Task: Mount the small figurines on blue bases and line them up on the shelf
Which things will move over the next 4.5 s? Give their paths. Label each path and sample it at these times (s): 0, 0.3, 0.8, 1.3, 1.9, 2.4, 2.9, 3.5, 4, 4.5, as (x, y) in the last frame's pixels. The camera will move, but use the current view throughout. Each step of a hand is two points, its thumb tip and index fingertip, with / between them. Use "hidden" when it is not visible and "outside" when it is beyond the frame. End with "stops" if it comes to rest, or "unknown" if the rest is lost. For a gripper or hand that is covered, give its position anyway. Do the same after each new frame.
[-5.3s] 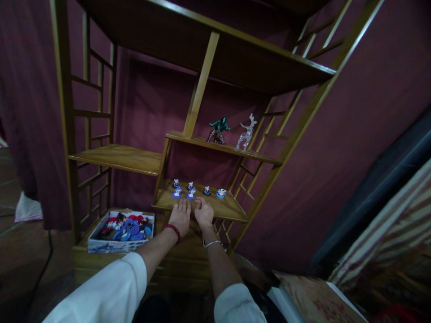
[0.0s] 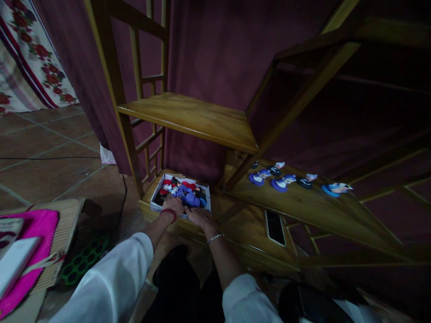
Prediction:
right hand: (185, 206)/(188, 214) (185, 206)/(188, 214) (185, 208)/(186, 212) (187, 208)/(187, 214) (188, 209)/(188, 206) (189, 208)/(188, 203) (189, 210)/(187, 213) stops

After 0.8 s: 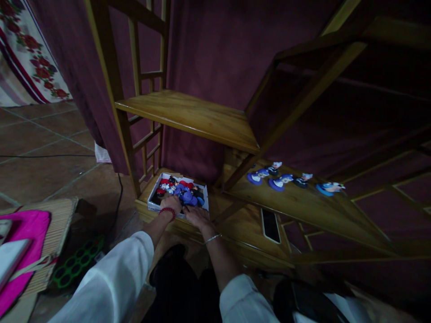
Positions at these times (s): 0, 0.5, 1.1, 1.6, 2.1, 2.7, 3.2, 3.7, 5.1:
right hand: (184, 207)/(184, 211) (185, 207)/(185, 213) (186, 208)/(185, 205) (187, 208)/(186, 202) (187, 209)/(185, 212) (186, 210)/(184, 213) (184, 211)/(181, 213) (184, 211)/(184, 215) (189, 211)/(185, 202)

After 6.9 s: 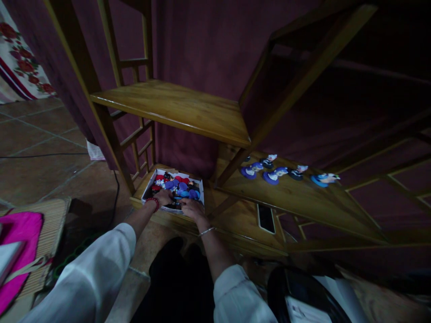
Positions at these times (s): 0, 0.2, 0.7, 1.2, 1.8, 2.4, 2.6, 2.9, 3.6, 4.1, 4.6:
left hand: (172, 203)/(173, 201) (170, 200)/(172, 198) (169, 198)/(170, 197) (170, 198)/(172, 196) (171, 197)/(174, 195) (175, 201)/(177, 197) (176, 201)/(177, 198) (175, 199)/(177, 198) (171, 196)/(176, 186) (172, 199)/(183, 189) (174, 199)/(184, 189)
right hand: (183, 206)/(178, 203) (187, 204)/(183, 200) (189, 202)/(193, 190) (191, 201)/(190, 195) (188, 203)/(185, 198) (185, 203)/(181, 198) (182, 203)/(180, 199) (180, 205)/(182, 200) (183, 204)/(182, 200) stops

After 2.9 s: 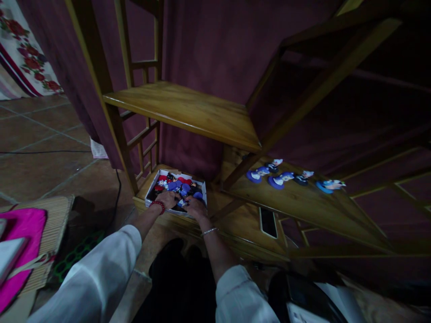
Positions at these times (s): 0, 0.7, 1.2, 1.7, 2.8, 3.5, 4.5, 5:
left hand: (178, 200)/(180, 199) (175, 198)/(179, 188) (175, 200)/(186, 190) (177, 200)/(188, 191) (180, 198)/(186, 198) (179, 201)/(185, 203) unknown

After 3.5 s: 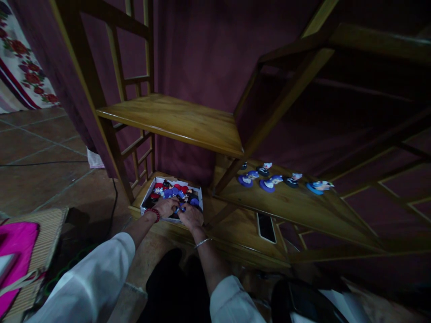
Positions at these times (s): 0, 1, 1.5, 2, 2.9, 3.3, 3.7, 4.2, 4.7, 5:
small white and purple figurine: (182, 208) (184, 208) (184, 212) (185, 229) (183, 287) outside outside outside outside outside
round blue figurine base: hidden hidden (173, 207) (175, 228) (166, 300) outside outside outside outside outside
right hand: (179, 210)/(180, 208) (186, 210)/(183, 203) (186, 214)/(183, 206) (187, 233)/(183, 220) unknown

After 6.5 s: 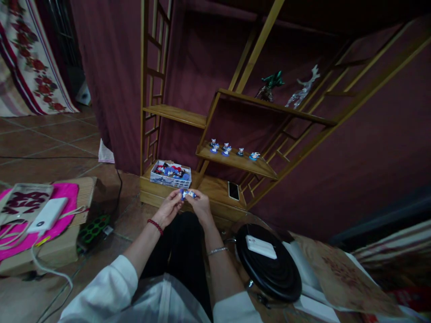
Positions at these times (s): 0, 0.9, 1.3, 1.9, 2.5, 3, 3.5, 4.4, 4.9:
right hand: (186, 194)/(187, 190) (188, 191)/(186, 186) (188, 190)/(189, 186) (188, 193)/(185, 189) (186, 192)/(184, 189) (189, 194)/(184, 192) (190, 195)/(187, 191) (190, 193)/(190, 187) (193, 194)/(194, 185)

